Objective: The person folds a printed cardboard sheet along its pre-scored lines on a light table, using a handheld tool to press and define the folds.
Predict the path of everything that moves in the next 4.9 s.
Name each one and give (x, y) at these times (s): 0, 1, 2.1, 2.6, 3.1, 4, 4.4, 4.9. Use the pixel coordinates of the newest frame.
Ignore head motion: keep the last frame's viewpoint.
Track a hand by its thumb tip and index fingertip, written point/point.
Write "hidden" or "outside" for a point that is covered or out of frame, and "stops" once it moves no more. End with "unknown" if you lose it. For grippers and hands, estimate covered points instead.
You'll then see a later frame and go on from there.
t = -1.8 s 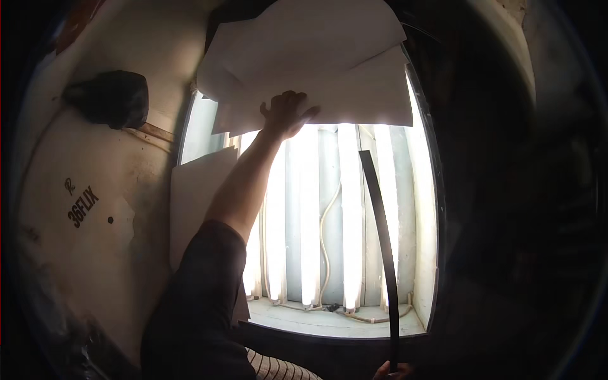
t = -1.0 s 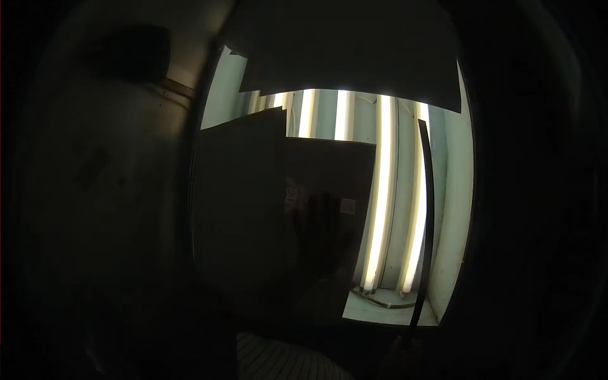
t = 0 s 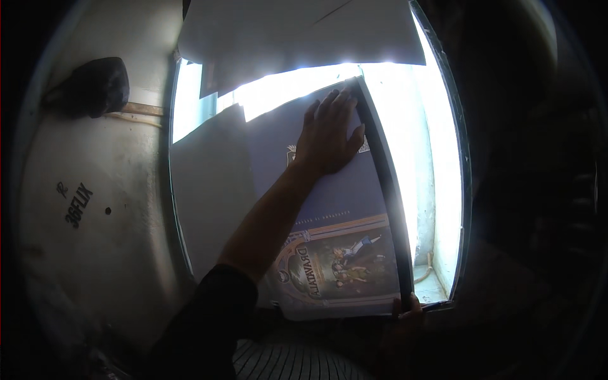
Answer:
long dark ruler: (393, 190) (390, 188) (380, 207) (378, 210) (381, 212) (384, 189) (382, 196) (381, 210)
ballpoint pen: (427, 308) (423, 312) (418, 325) (414, 324) (416, 324) (416, 323) (424, 322) (418, 322)
printed cover sheet: (328, 204) (324, 205) (343, 219) (346, 223) (350, 225) (329, 201) (340, 207) (353, 226)
left hand: (359, 127)/(353, 94) (359, 124)/(341, 91) (344, 110)/(334, 83) (352, 124)/(336, 82) (355, 130)/(337, 82) (364, 144)/(337, 87) (360, 139)/(338, 87) (356, 137)/(340, 81)
right hand: (397, 300)/(414, 294) (410, 300)/(415, 297) (405, 309)/(415, 309) stops

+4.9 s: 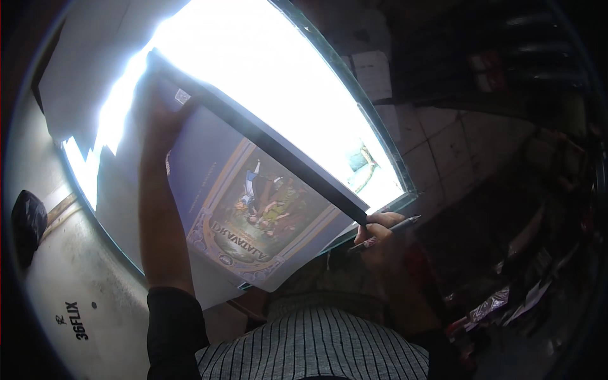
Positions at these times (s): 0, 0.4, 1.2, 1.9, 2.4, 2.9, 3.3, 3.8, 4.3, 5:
long dark ruler: (266, 141) (267, 130) (269, 111) (265, 141) (320, 123) (343, 101) (383, 82) (281, 144) (267, 147) (268, 147)
ballpoint pen: (386, 233) (367, 127) (258, 82) (406, 144) (387, 158) (387, 221) (456, 206) (398, 203) (375, 219) (378, 231)
printed cover sheet: (226, 179) (222, 176) (214, 170) (218, 183) (240, 144) (243, 142) (253, 139) (253, 140) (252, 143) (252, 145)
right hand: (361, 225)/(370, 221) (353, 132)/(349, 107) (244, 86)/(238, 78) (359, 178)/(384, 142) (340, 199)/(377, 134) (340, 229)/(397, 195) (423, 209)/(441, 194) (364, 217)/(374, 205) (348, 235)/(349, 221) (361, 240)/(353, 231)

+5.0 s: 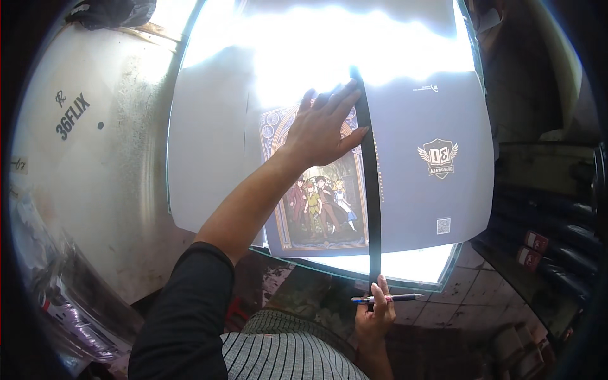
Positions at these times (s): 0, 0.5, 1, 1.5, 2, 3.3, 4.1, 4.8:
long dark ruler: (372, 176) (372, 176) (364, 178) (364, 183) (368, 186) (374, 189) (364, 186) (365, 186)
ballpoint pen: (387, 298) (388, 298) (385, 297) (390, 300) (394, 310) (405, 311) (384, 295) (383, 295)
left hand: (364, 128)/(355, 87) (365, 127)/(355, 88) (365, 153)/(354, 83) unknown
right hand: (367, 294)/(374, 284) (364, 293)/(373, 284) (364, 295)/(372, 284) (371, 292)/(380, 283) (380, 297)/(400, 296) (387, 306)/(403, 298) (370, 292)/(381, 278) (369, 293)/(380, 279)

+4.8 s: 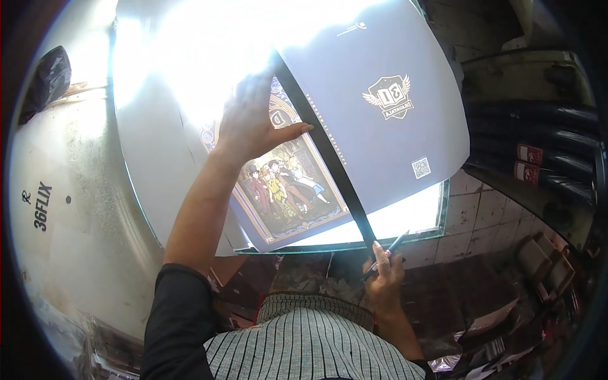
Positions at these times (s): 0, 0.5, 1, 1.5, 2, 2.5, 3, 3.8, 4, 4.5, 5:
long dark ruler: (328, 152) (327, 148) (329, 147) (326, 146) (325, 146) (325, 155) (323, 153) (329, 147) (329, 146) (330, 159) (364, 155)
ballpoint pen: (386, 255) (385, 255) (386, 255) (385, 255) (385, 255) (384, 256) (384, 255) (314, 62) (311, 73) (409, 284) (384, 283)
printed cover sheet: (328, 131) (328, 130) (329, 129) (329, 128) (329, 128) (328, 131) (327, 129) (326, 125) (328, 129) (328, 133) (265, 56)
right hand: (372, 256)/(376, 240) (373, 256)/(377, 238) (369, 252)/(378, 237) (370, 254)/(377, 237) (370, 254)/(377, 238) (368, 255)/(376, 238) (368, 254)/(376, 237) (294, 56)/(298, 47) (296, 67)/(302, 62) (393, 275)/(401, 269) (373, 268)/(384, 272)

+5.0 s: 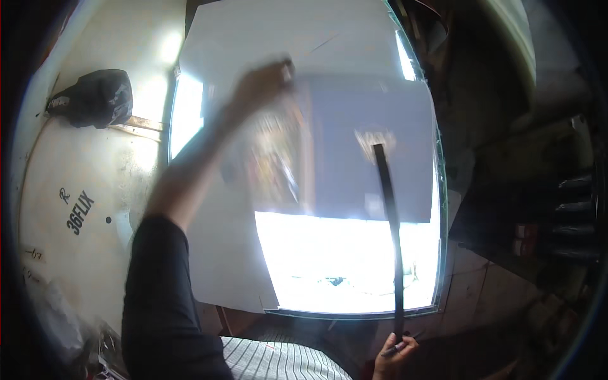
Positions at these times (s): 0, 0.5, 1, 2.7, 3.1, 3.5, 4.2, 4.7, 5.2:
long dark ruler: (396, 242) (397, 230) (386, 216) (354, 133) (397, 196) (381, 206) (382, 205) (383, 204) (389, 212)
ballpoint pen: (401, 346) (405, 351) hidden (382, 266) (421, 305) (414, 312) (410, 321) stops
printed cover sheet: (321, 147) (296, 48) (289, 54) stops
printed cover sheet: hidden (235, 233) (302, 218) (328, 218) (330, 217) (326, 220) (325, 219) (326, 220) (328, 223)
stack of white-backed sheets: (223, 228) (223, 228) (248, 215) (220, 215) (206, 206) stops
left hand: (289, 83)/(282, 65) (271, 69)/(256, 58) (362, 232)/(346, 198) (181, 215)/(157, 211) (355, 190)/(344, 155) (360, 150)/(348, 115) (361, 147)/(347, 112) (362, 147)/(347, 113) (365, 152)/(351, 115)
right hand: (392, 334)/(402, 337) (392, 337)/(407, 340) (402, 328)/(411, 333) (362, 261)/(375, 261) (394, 306)/(408, 304) (390, 307)/(406, 303) (400, 315)/(404, 312) stops

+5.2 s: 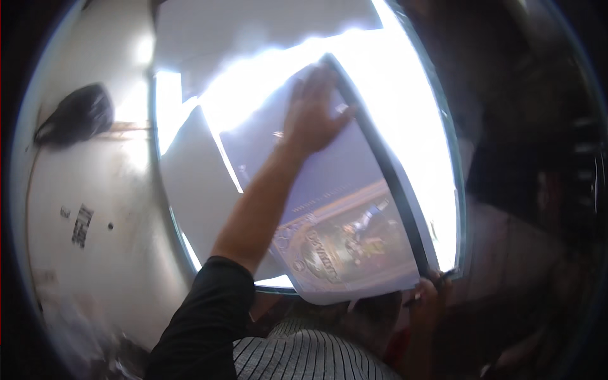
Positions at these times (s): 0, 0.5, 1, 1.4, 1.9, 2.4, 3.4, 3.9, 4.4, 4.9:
long dark ruler: (388, 166) (383, 183) (386, 184) (386, 184) (385, 184) (384, 183) (386, 164) (382, 161) stops
left hand: (350, 104)/(327, 69) (341, 110)/(318, 63) (337, 110)/(321, 69) (333, 109)/(313, 62) (336, 110)/(319, 68) (337, 111)/(316, 63) (349, 120)/(325, 67) (353, 123)/(319, 66) unknown

